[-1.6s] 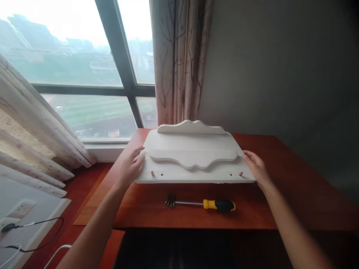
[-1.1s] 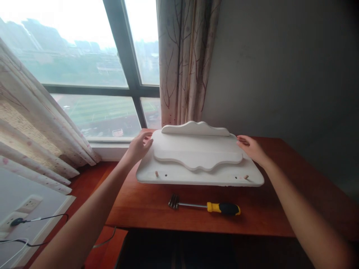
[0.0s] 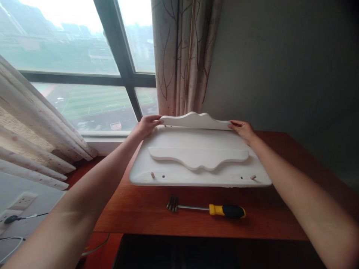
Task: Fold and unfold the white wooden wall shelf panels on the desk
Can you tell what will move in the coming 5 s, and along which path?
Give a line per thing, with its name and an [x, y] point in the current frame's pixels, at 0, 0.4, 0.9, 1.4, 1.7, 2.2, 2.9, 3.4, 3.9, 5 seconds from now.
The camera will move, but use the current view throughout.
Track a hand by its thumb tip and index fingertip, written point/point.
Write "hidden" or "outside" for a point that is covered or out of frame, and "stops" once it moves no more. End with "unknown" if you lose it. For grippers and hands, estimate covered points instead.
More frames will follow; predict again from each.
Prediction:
white scalloped wooden panel: [196, 120] [196, 118] [196, 128] [197, 129] [197, 130] [197, 134] [197, 136] stops
left hand: [164, 121]/[163, 117] [163, 120]/[162, 115] [161, 130]/[160, 125] [161, 131]/[160, 125] [161, 133]/[161, 128] [161, 135]/[162, 130] [155, 135]/[157, 131] [145, 154]/[146, 148] [139, 172]/[142, 165] [137, 175]/[138, 167]
right hand: [228, 125]/[228, 122] [229, 122]/[229, 118] [232, 130]/[232, 127] [231, 132]/[231, 129] [233, 135]/[231, 130] [234, 137]/[231, 133] [239, 138]/[235, 136] [257, 155]/[255, 151] [262, 162]/[258, 159] [265, 163]/[257, 160]

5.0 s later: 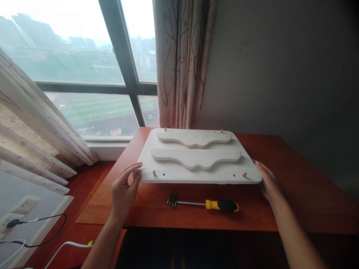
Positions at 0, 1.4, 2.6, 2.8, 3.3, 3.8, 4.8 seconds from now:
white rectangular shelf board: [196, 152] [196, 152] [196, 152] [195, 150] [173, 143] [169, 140] [166, 139]
white scalloped wooden panel: [194, 139] [194, 139] [194, 139] [194, 138] [175, 131] [171, 128] [170, 128]
white scalloped wooden panel: [196, 158] [196, 158] [196, 158] [195, 157] [173, 146] [168, 143] [166, 142]
left hand: [140, 172]/[142, 166] [140, 173]/[142, 167] [139, 164]/[140, 156] [140, 159]/[140, 151] [124, 147]/[125, 142] unknown
right hand: [256, 163]/[250, 160] [256, 162]/[250, 158] [256, 161]/[251, 157] [248, 160]/[246, 155] [220, 151]/[219, 148] [214, 148]/[214, 144] [220, 208]/[210, 204]

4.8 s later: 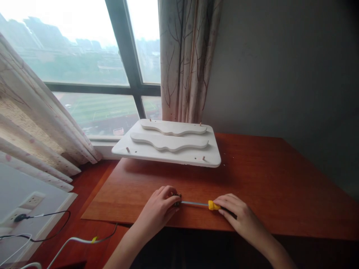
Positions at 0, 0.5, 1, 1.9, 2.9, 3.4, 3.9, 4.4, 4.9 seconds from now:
yellow and black screwdriver: [215, 205] [213, 206] [195, 196] [169, 176] stops
bunch of dark metal screws: [177, 200] [175, 200] [160, 192] [139, 174] [139, 170] stops
left hand: [176, 206]/[182, 202] [174, 204]/[179, 202] [161, 193]/[165, 192] [141, 175]/[143, 173] [141, 171]/[143, 169] [159, 182]/[162, 180] [195, 191]/[187, 202] [194, 194]/[188, 204] [193, 194]/[188, 204]
right hand: [221, 208]/[212, 205] [219, 209]/[209, 205] [200, 199]/[193, 195] [172, 177]/[168, 175] [172, 175]/[168, 172] [190, 183]/[186, 185] [196, 192]/[202, 206] stops

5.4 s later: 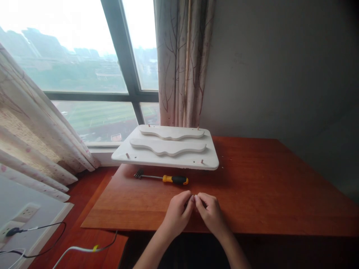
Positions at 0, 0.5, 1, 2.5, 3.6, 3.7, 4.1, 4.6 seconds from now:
yellow and black screwdriver: [168, 179] [168, 179] [168, 179] [168, 179] [169, 181] [172, 182] [199, 197] [212, 203]
bunch of dark metal screws: [139, 174] [139, 174] [139, 174] [139, 174] [140, 177] [142, 178] [165, 195] [177, 202]
left hand: [193, 197]/[188, 208] [193, 197]/[189, 208] [193, 197]/[188, 208] [192, 195]/[190, 204] [141, 180]/[144, 177] [143, 181]/[146, 179] [165, 198]/[169, 197] [170, 201]/[175, 197]

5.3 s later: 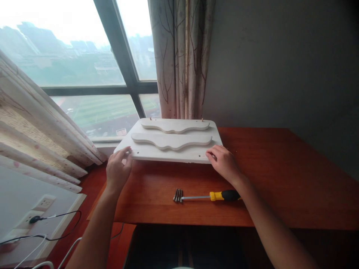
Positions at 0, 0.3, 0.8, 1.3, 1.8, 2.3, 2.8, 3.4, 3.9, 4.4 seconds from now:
white rectangular shelf board: [172, 137] [185, 143] [200, 149] [195, 152] stops
white scalloped wooden panel: [175, 126] [187, 131] [199, 136] [195, 138] [194, 138] [194, 138] [194, 133] [192, 124] stops
white scalloped wooden panel: [172, 140] [186, 147] [200, 155] [195, 159] stops
left hand: [133, 155]/[133, 148] [143, 164]/[144, 155] [158, 176]/[158, 167] [150, 175]/[150, 175] [151, 144]/[151, 141] [161, 142]/[162, 136] [160, 137]/[161, 131] [163, 126]/[162, 124] stops
right hand: [209, 153]/[207, 157] [227, 160]/[226, 164] [250, 171]/[248, 172] [246, 175]/[245, 177] [236, 143]/[235, 138] [226, 139]/[225, 132] [227, 134]/[223, 130] [225, 124]/[223, 122] stops

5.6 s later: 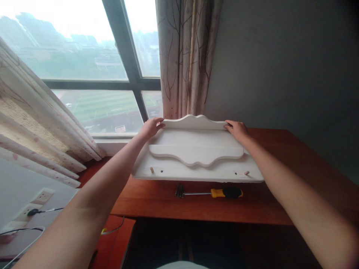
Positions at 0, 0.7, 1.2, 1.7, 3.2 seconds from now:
left hand: [164, 125]/[164, 121] [151, 130]/[156, 127] [154, 152]/[156, 145] [158, 155]/[160, 148] [158, 147]/[157, 143]
right hand: [225, 126]/[223, 123] [230, 129]/[228, 124] [240, 153]/[237, 149] [236, 155]/[236, 148] [244, 151]/[240, 148]

